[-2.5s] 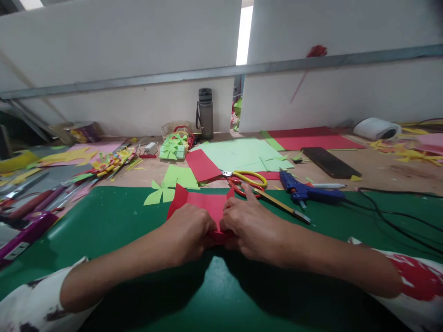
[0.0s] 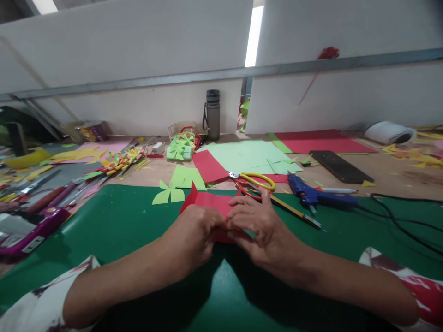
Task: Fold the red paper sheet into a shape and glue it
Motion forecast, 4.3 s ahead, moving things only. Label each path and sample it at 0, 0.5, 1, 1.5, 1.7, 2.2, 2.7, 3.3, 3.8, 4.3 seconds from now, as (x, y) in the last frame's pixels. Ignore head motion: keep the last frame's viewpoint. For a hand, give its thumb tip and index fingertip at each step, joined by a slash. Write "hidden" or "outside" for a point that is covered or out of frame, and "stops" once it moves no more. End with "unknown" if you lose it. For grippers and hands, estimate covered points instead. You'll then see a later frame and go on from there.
folded red paper box: (213, 214) (219, 213) (213, 212) (212, 208) (212, 208) (213, 204) stops
left hand: (218, 232)/(229, 242) (205, 231)/(218, 237) (220, 235)/(225, 247) (220, 229)/(226, 240) (222, 229)/(229, 241) (225, 231)/(227, 246) (224, 232)/(229, 242) (225, 232)/(226, 246) (224, 232)/(226, 244) (224, 226)/(228, 237)
right hand: (232, 229)/(235, 240) (237, 228)/(240, 240) (239, 235)/(239, 243) (241, 231)/(232, 240) (238, 228)/(233, 238) (236, 229)/(231, 236) (231, 232)/(230, 237) (240, 230)/(229, 235) (236, 227)/(226, 230) (236, 222)/(226, 221)

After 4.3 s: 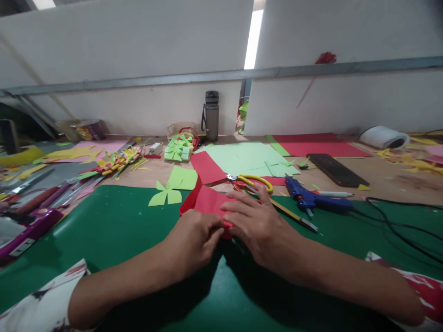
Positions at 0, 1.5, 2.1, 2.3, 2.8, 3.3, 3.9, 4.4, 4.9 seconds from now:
folded red paper box: (211, 207) (220, 208) (223, 211) (222, 213) (222, 212) (222, 213) (224, 214) (227, 213) (229, 217)
right hand: (233, 226)/(223, 225) (249, 216)/(252, 232) (234, 232)/(224, 240) (236, 234)/(226, 242) (230, 232)/(223, 242) (227, 233)/(225, 242) (235, 236)/(237, 245) (238, 233)/(238, 242) (250, 234)/(250, 243)

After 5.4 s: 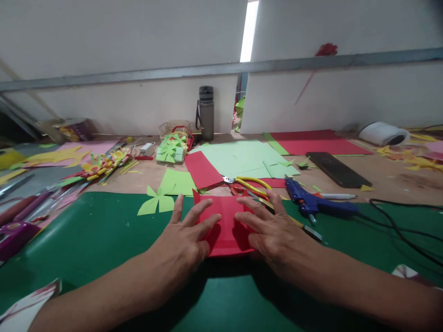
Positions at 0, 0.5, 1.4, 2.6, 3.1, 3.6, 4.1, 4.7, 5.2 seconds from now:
folded red paper box: (224, 225) (228, 234) (215, 242) (222, 215) (225, 214) (226, 214) (225, 212) stops
left hand: (213, 251)/(201, 255) (208, 267)/(210, 262) (196, 226)/(194, 227) (243, 307)/(232, 269) (240, 307)/(230, 255) (241, 308)/(235, 257) (239, 297)/(238, 264) (239, 296)/(233, 252) (239, 296)/(231, 257)
right hand: (253, 238)/(250, 250) (248, 258)/(248, 259) (261, 303)/(248, 250) (240, 244)/(230, 222) (238, 238)/(230, 218) (251, 258)/(249, 256) (251, 256)/(248, 258) (239, 241)/(243, 252) (240, 237)/(245, 248)

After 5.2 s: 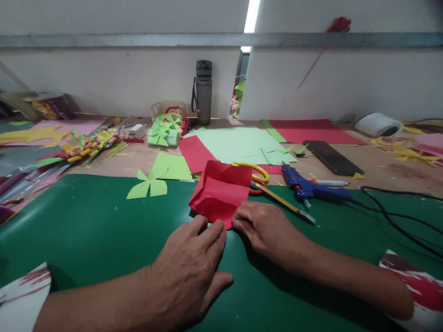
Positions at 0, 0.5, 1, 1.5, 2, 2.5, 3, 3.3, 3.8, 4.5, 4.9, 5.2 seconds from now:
left hand: (234, 277)/(226, 240) (234, 275)/(227, 239) (234, 278)/(229, 235) (239, 280)/(232, 234) (238, 281)/(234, 235) (233, 272)/(230, 240) (237, 274)/(234, 237) (237, 273)/(233, 240) (234, 274)/(231, 240) (241, 278)/(234, 235) stops
right hand: (236, 221)/(240, 231) (236, 219)/(241, 226) (235, 219)/(239, 225) (237, 215)/(241, 221) (255, 231)/(231, 224) (258, 241)/(243, 230) (242, 221)/(243, 225) (232, 222)/(242, 221) (244, 222)/(243, 223) (242, 216)/(247, 221) (237, 212)/(248, 217) (244, 203)/(255, 211)

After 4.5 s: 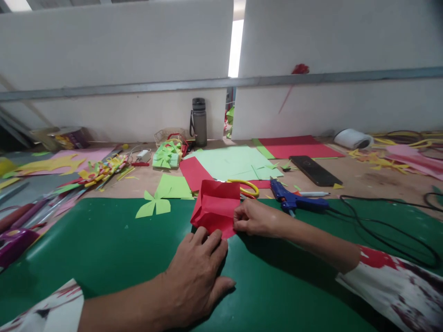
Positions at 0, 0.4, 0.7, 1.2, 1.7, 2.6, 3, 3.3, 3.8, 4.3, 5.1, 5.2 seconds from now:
folded red paper box: (217, 207) (217, 207) (216, 207) (217, 208) (201, 218) (196, 218) (195, 216) (195, 215) (204, 219) stops
left hand: (235, 281)/(229, 245) (233, 280)/(230, 246) (234, 281)/(229, 247) (228, 257)/(223, 246) (203, 237)/(204, 237) (199, 256)/(194, 259) (205, 252)/(203, 253) (196, 247)/(199, 249) (203, 250)/(201, 260) (202, 243)/(200, 253) stops
right hand: (235, 228)/(240, 232) (231, 224)/(241, 229) (237, 216)/(246, 222) (240, 194)/(230, 178) (223, 237)/(213, 214) (220, 251)/(210, 243) (217, 242)/(213, 241) (212, 242)/(213, 242) (215, 247)/(217, 255) (216, 244)/(221, 253) (218, 246)/(221, 256) (218, 247)/(222, 258)

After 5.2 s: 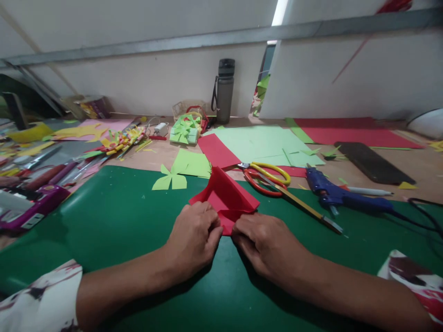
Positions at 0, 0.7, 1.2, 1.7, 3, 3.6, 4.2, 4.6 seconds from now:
left hand: (218, 224)/(214, 234) (220, 223)/(216, 234) (219, 225)/(215, 234) (219, 246)/(219, 245) (205, 239)/(204, 211) (209, 251)/(209, 232) (222, 264)/(218, 245) (215, 254)/(212, 243)
right hand: (238, 234)/(240, 245) (240, 236)/(235, 244) (239, 240)/(228, 239) (240, 250)/(228, 242) (246, 244)/(226, 240) (243, 247)/(225, 239) (236, 225)/(239, 240) (228, 224)/(232, 235)

